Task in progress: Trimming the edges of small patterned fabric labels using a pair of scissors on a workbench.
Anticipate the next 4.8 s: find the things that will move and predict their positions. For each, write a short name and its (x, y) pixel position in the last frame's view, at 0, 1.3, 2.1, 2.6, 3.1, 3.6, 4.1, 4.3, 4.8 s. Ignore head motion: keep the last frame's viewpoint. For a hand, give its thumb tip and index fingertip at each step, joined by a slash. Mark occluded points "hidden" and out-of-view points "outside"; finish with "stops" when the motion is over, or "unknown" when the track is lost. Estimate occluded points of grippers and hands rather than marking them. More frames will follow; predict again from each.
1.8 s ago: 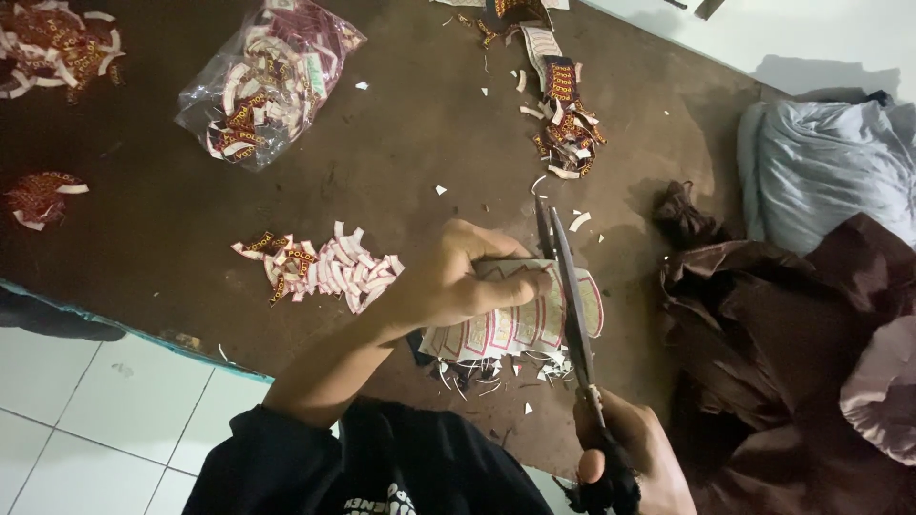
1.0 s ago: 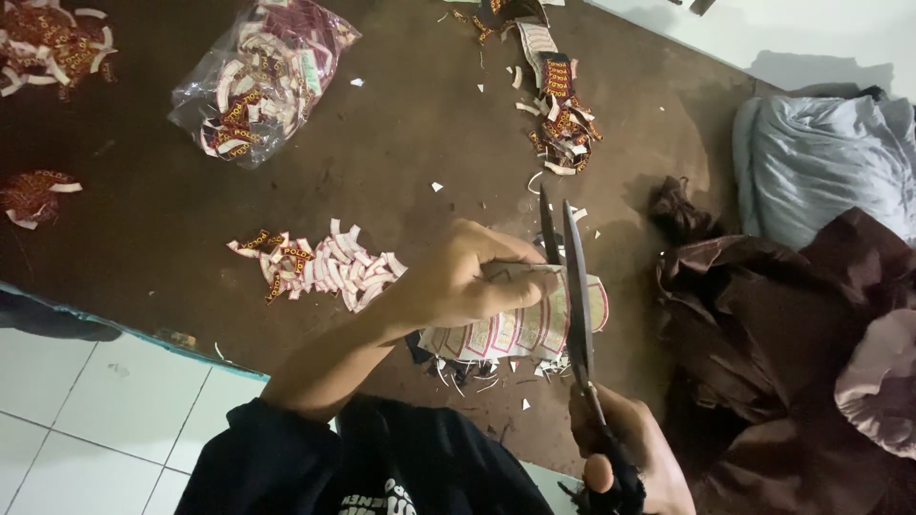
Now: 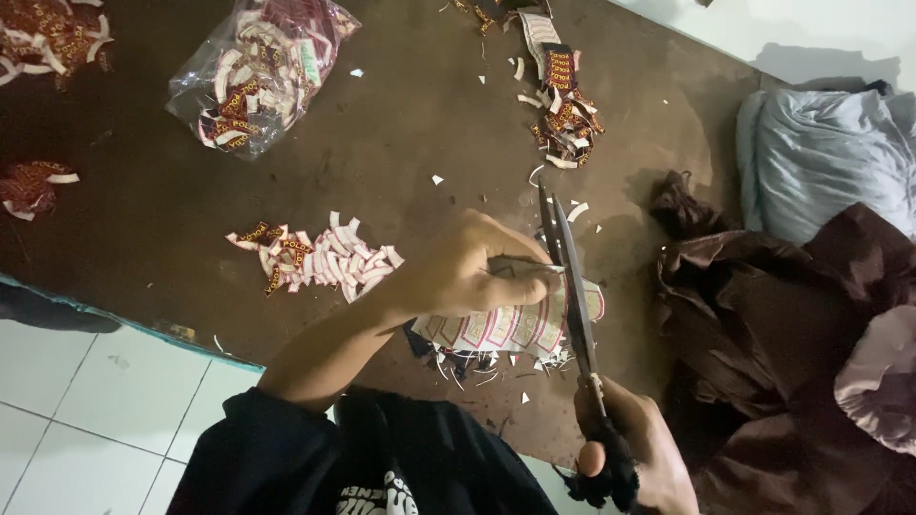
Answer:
large black-handled scissors: (587, 363) (641, 291) (582, 358) (584, 358) (590, 366) (613, 350) (669, 280) (663, 276) (662, 272)
fabric label strip with red outlines: (512, 318) (519, 320) (508, 285) (507, 286) (501, 293) (498, 288) (531, 313) (538, 300) (538, 296)
left hand: (546, 294)/(556, 294) (559, 306)/(561, 303) (535, 262)/(463, 280) (535, 270)/(485, 289) (528, 286)/(542, 261) (534, 260)/(509, 286) (550, 299)/(559, 288) (554, 341)/(569, 225) (536, 298)/(561, 255)
right hand: (588, 453)/(603, 438) (575, 343)/(577, 348) (590, 444)/(589, 439) (585, 443)/(598, 438) (589, 449)/(609, 444) (605, 439)/(607, 432) (587, 343)/(592, 329) (574, 326)/(589, 335) (575, 324)/(589, 327)

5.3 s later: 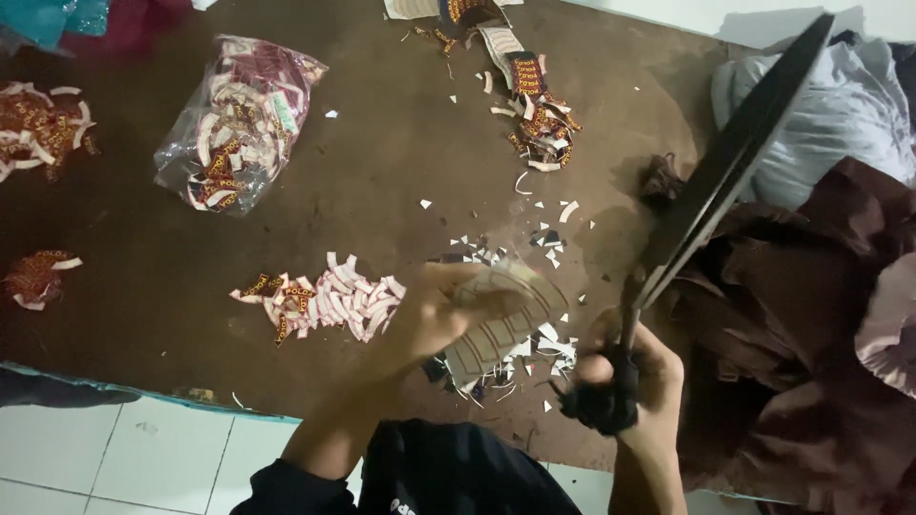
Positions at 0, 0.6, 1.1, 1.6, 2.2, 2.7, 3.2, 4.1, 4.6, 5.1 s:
large black-handled scissors: (644, 286) (560, 374) (563, 366) (570, 363) (587, 375) (582, 370) (579, 364) (593, 370) stops
fabric label strip with red outlines: (504, 320) (476, 286) (482, 287) (487, 285) (490, 297) (507, 305) (505, 308) (504, 317) (511, 331) (506, 331)
left hand: (514, 309)/(526, 298) (490, 270)/(438, 300) (493, 279)/(436, 302) (500, 280)/(470, 298) (506, 288)/(512, 254) (523, 299)/(528, 287) (528, 304)/(496, 311) (528, 304)/(478, 307) (542, 309)/(542, 302) (542, 314)/(537, 298)
right hand: (579, 363)/(591, 361) (581, 461)/(573, 451) (576, 445)/(588, 444) (578, 438)/(599, 440) (586, 443)/(617, 444) (602, 456)/(603, 446) (589, 444)/(602, 433) (592, 441)/(614, 443) (608, 455)/(624, 438) (603, 446)/(621, 441)

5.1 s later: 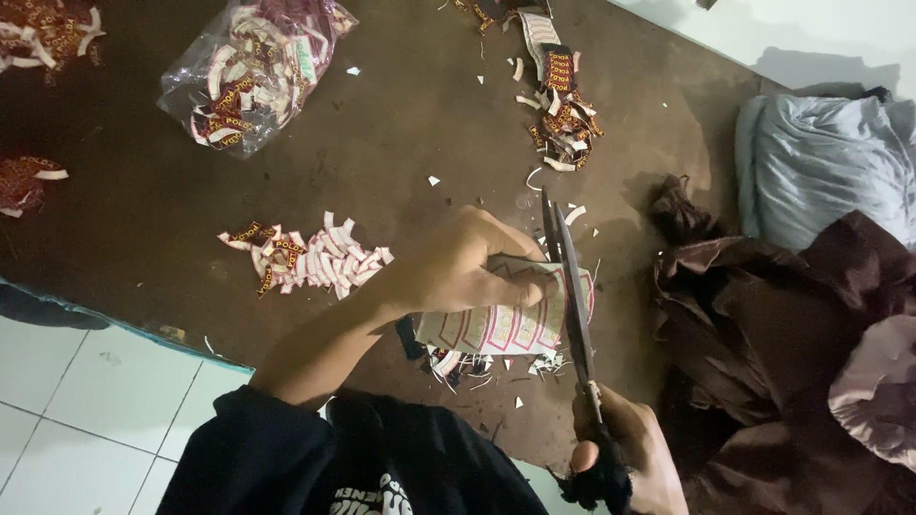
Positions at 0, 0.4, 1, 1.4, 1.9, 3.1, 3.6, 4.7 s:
large black-handled scissors: (584, 366) (589, 370) (639, 288) (649, 283) (632, 288) (554, 352) (556, 352) (569, 358)
fabric label strip with red outlines: (504, 315) (495, 311) (524, 322) (547, 299) (540, 292) (509, 230) (510, 235) (513, 242)
left hand: (545, 302)/(541, 287) (538, 295)/(540, 299) (564, 313)/(581, 296) (509, 321)/(530, 318) (553, 310)/(559, 299) (525, 256)/(505, 260) (517, 268)/(522, 260) (521, 273)/(527, 265)
right hand: (581, 447)/(596, 445) (571, 439)/(601, 446) (575, 340)/(582, 358) (581, 320)/(591, 336) (573, 323)/(583, 334) (549, 436)/(555, 436) (550, 440)/(558, 440) (551, 432)/(577, 442)

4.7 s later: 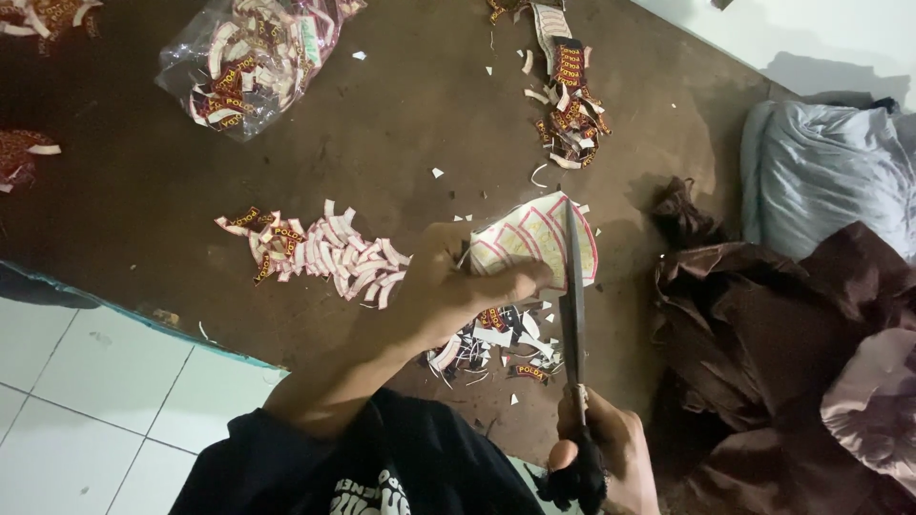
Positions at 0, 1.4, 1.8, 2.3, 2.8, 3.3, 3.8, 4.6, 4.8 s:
large black-handled scissors: (577, 366) (591, 370) (589, 371) (588, 362) (592, 361) (594, 367) (594, 357) (616, 343) (621, 329)
fabric label strip with red outlines: (530, 249) (543, 284) (544, 284) (547, 296) (547, 297) (546, 299) (548, 299) (539, 298) (549, 294)
left hand: (537, 281)/(542, 273) (555, 296)/(503, 317) (564, 290)/(505, 307) (566, 304)/(564, 291) (565, 305)/(558, 304) (561, 303)/(542, 318) (563, 306)/(563, 284) (550, 294)/(563, 280) (559, 295)/(531, 308)
right hand: (559, 443)/(581, 451) (578, 452)/(595, 453) (588, 461)/(590, 458) (590, 462)/(588, 445) (586, 453)/(597, 448) (586, 452)/(595, 450) (584, 449)/(600, 442) (590, 412)/(596, 426) (591, 407)/(573, 404)

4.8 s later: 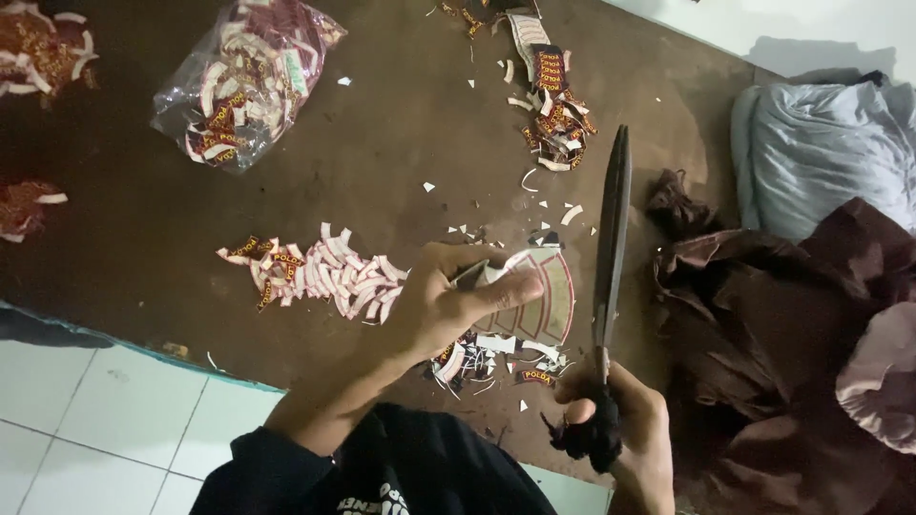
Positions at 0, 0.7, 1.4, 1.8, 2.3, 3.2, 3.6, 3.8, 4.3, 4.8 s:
large black-handled scissors: (604, 323) (628, 316) (555, 360) (559, 360) (561, 354) (565, 357) (569, 357) (572, 360) stops
fabric label strip with red outlines: (524, 295) (516, 262) (508, 245) (508, 246) (510, 243) (518, 257) (516, 257) (515, 260) (514, 269) (521, 291)
left hand: (532, 295)/(510, 309) (515, 282)/(533, 267) (520, 269)/(489, 297) (518, 272)/(460, 298) (517, 273)/(458, 299) (518, 286)/(521, 208) (510, 287)/(514, 211) (513, 288)/(517, 221) (510, 287)/(524, 243) (532, 300)/(527, 290)
right hand: (577, 402)/(566, 402) (596, 415)/(579, 396) (563, 461)/(568, 449) (563, 457)/(568, 449) (557, 443)/(574, 443) (566, 454)/(576, 447) (563, 445)/(581, 445) (565, 444)/(580, 443) (575, 455)/(594, 449) (577, 451)/(593, 444)

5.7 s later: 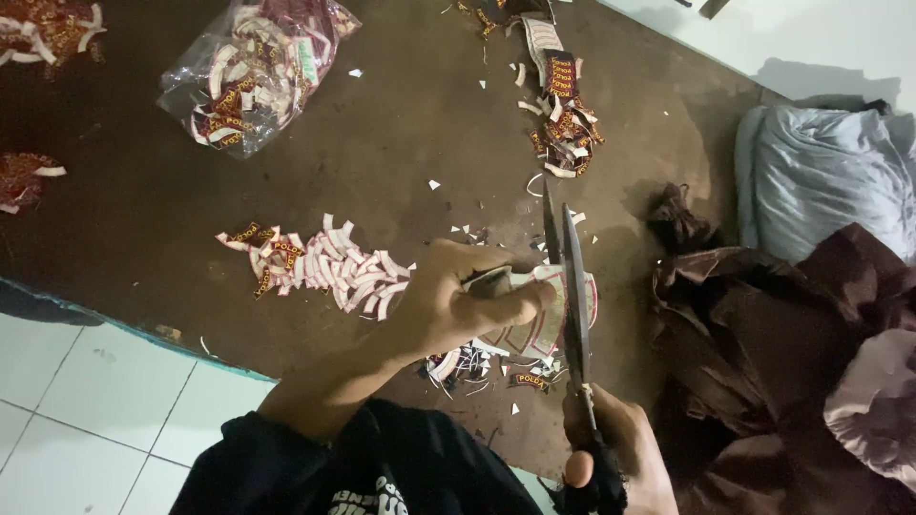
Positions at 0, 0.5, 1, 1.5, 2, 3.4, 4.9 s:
large black-handled scissors: (580, 366) (582, 369) (639, 307) (659, 298) (566, 352) (547, 356) (566, 365)
fabric label strip with red outlines: (528, 308) (520, 307) (550, 312) (541, 301) (503, 246) (491, 240) (511, 286)
left hand: (547, 302)/(536, 307) (533, 300)/(546, 276) (561, 328)/(575, 286) (563, 332)/(568, 316) (524, 275)/(514, 274) (525, 267)/(519, 256) (529, 308)/(519, 314)
right hand: (579, 461)/(588, 450) (567, 446)/(587, 451) (584, 364)/(574, 352) (575, 337)/(582, 355) (567, 453)/(535, 424) (529, 437)/(556, 439) (553, 442)/(578, 448)

